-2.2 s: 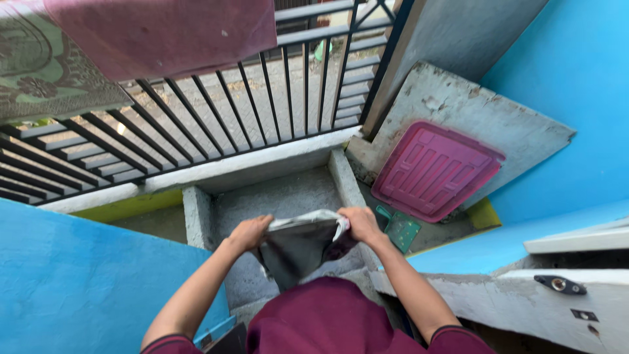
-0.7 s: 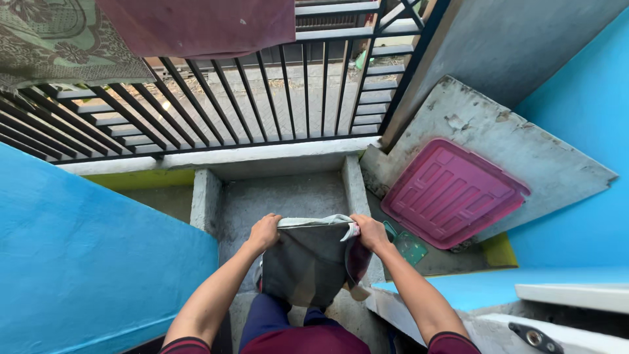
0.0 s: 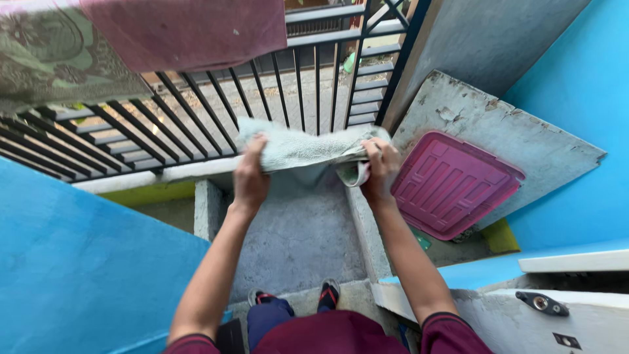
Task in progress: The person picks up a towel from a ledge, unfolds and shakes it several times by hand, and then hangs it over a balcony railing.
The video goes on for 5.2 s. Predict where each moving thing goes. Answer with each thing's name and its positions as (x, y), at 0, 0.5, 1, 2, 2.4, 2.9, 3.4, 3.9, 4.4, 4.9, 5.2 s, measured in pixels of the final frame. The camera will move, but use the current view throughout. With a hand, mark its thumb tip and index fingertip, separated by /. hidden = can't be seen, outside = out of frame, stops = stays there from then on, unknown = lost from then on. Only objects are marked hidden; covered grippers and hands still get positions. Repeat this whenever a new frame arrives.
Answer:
pale green towel: (313, 149) (314, 222) (306, 214) (316, 232) (307, 186) (312, 234) (314, 246) (307, 177) (319, 236) (308, 251) (306, 245)
left hand: (264, 160)/(267, 141) (263, 206)/(277, 194) (258, 180)/(273, 157) (273, 216)/(286, 203) (252, 194)/(260, 174) (275, 221)/(280, 210) (275, 239)/(283, 228) (262, 213)/(269, 192) (274, 219)/(280, 206) (270, 249)/(277, 239) (274, 259)/(278, 250)
right hand: (361, 155)/(363, 145) (352, 210)/(345, 200) (359, 181)/(354, 169) (361, 215)/(350, 207) (359, 174)/(359, 164) (354, 222)/(347, 213) (355, 236)/(347, 224) (350, 199)/(344, 191) (360, 213)/(353, 205) (345, 233)/(342, 220) (334, 242)/(329, 230)

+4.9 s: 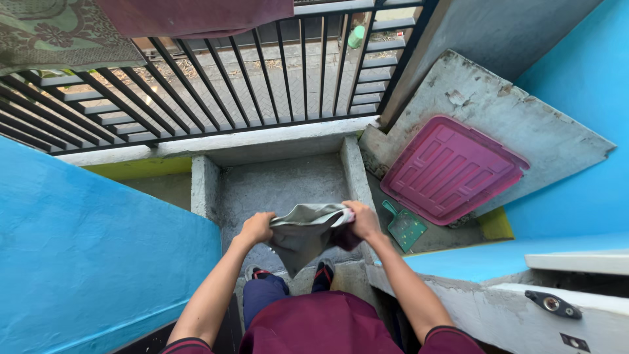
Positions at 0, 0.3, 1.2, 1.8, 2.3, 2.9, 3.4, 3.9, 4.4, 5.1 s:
pale green towel: (308, 234) (306, 228) (309, 245) (300, 157) (300, 236) (308, 150) (314, 186) (311, 218) (303, 202) (306, 207)
left hand: (268, 230)/(275, 221) (273, 241)/(276, 232) (296, 249)/(291, 232) (268, 189)/(271, 186) (274, 199)/(281, 195) (276, 157)/(285, 147) (276, 180)/(286, 173) (265, 204)/(274, 190) (266, 201)/(269, 191) (276, 192)/(276, 179)
right hand: (346, 217)/(343, 204) (334, 227)/(330, 214) (351, 229)/(348, 218) (341, 188)/(339, 175) (343, 215)/(342, 201) (346, 155)/(354, 142) (354, 177)/(347, 165) (348, 200)/(339, 185) (343, 206)/(333, 190) (341, 199)/(335, 183)

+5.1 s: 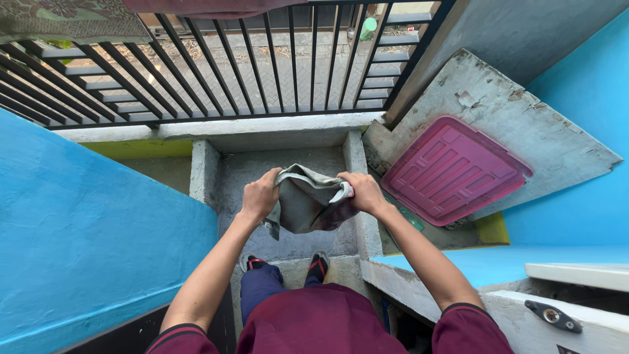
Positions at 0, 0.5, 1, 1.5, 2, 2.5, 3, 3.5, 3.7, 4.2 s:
pale green towel: (309, 200) (306, 197) (311, 203) (307, 211) (308, 211) (312, 188) (308, 158) (306, 228) (302, 192) (313, 138)
left hand: (278, 183)/(280, 170) (282, 184)/(284, 171) (283, 184)/(283, 171) (283, 192)/(281, 184) (284, 209)/(285, 198) (271, 152)/(277, 141) (260, 181)/(268, 171) (263, 192)/(271, 184) (262, 155)/(272, 141) (260, 166)/(272, 157)
right hand: (344, 194)/(339, 177) (336, 211)/(336, 190) (339, 210)/(338, 198) (348, 214)/(341, 204) (353, 210)/(350, 201) (357, 154)/(353, 146) (344, 185)/(334, 176) (348, 200)/(339, 186) (356, 162)/(347, 149) (352, 176)/(344, 164)

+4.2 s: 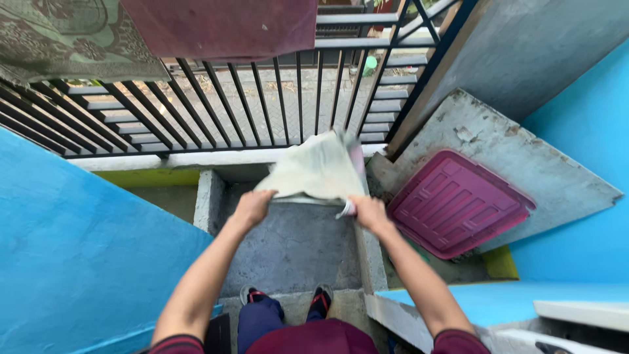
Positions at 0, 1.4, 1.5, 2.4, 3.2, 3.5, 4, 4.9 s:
pale green towel: (316, 172) (318, 196) (314, 212) (306, 185) (303, 251) (300, 212) (307, 197) (304, 191)
left hand: (265, 199)/(277, 190) (269, 223)/(279, 214) (272, 223)/(279, 216) (256, 183)/(261, 170) (263, 210)/(268, 202) (250, 166)/(250, 153) (264, 215)/(272, 201) (254, 169)/(255, 158)
right hand: (355, 210)/(346, 197) (357, 223)/(350, 213) (356, 221)/(351, 212) (362, 192)/(360, 173) (353, 214)/(345, 206) (355, 175)/(358, 163) (359, 217)/(354, 205) (361, 174)/(366, 162)

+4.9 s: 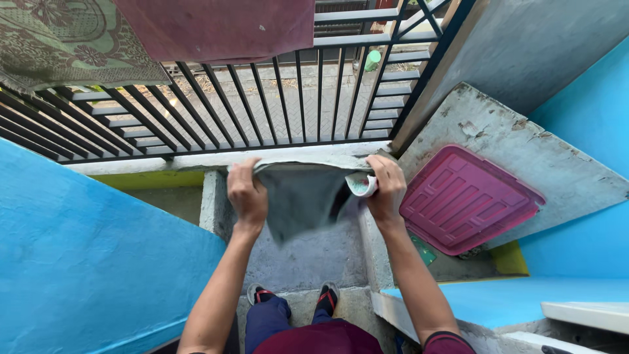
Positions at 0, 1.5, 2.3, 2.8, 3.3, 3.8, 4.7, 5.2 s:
pale green towel: (307, 192) (315, 181) (327, 246) (322, 139) (322, 200) (314, 246) (318, 231) (319, 251)
left hand: (255, 169)/(257, 158) (272, 223)/(280, 214) (286, 220)/(295, 211) (262, 146)/(266, 137) (271, 177)/(281, 166) (286, 208)/(295, 196) (313, 218)/(316, 203) (313, 240)/(308, 225)
right hand: (364, 173)/(369, 161) (363, 205)/(357, 191) (376, 226)/(373, 211) (366, 158)/(379, 144) (372, 197)/(372, 185) (367, 230)/(364, 214) (318, 219)/(315, 202) (324, 225)/(316, 215)

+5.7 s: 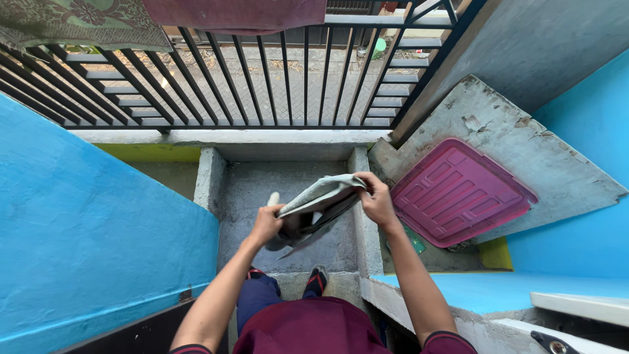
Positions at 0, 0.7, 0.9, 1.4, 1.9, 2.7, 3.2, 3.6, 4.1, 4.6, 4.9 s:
pale green towel: (314, 206) (307, 213) (313, 226) (322, 215) (325, 204) (338, 197) (355, 175) (350, 115) (367, 85) (390, 4) outside
left hand: (280, 216)/(288, 204) (307, 203)/(314, 189) (304, 211)/(317, 196) (306, 225)/(309, 210) (287, 210)/(293, 194) (290, 200)/(295, 181) (298, 168)/(294, 158) (310, 92)/(306, 63) (305, 108)/(312, 100) outside outside
right hand: (356, 186)/(353, 176) (312, 220)/(321, 181) (324, 213)/(317, 198) (332, 212)/(324, 203) (358, 195)/(348, 183) (397, 188)/(392, 180) (407, 155)/(409, 149) (444, 88)/(453, 88) (427, 12)/(436, 20) outside outside

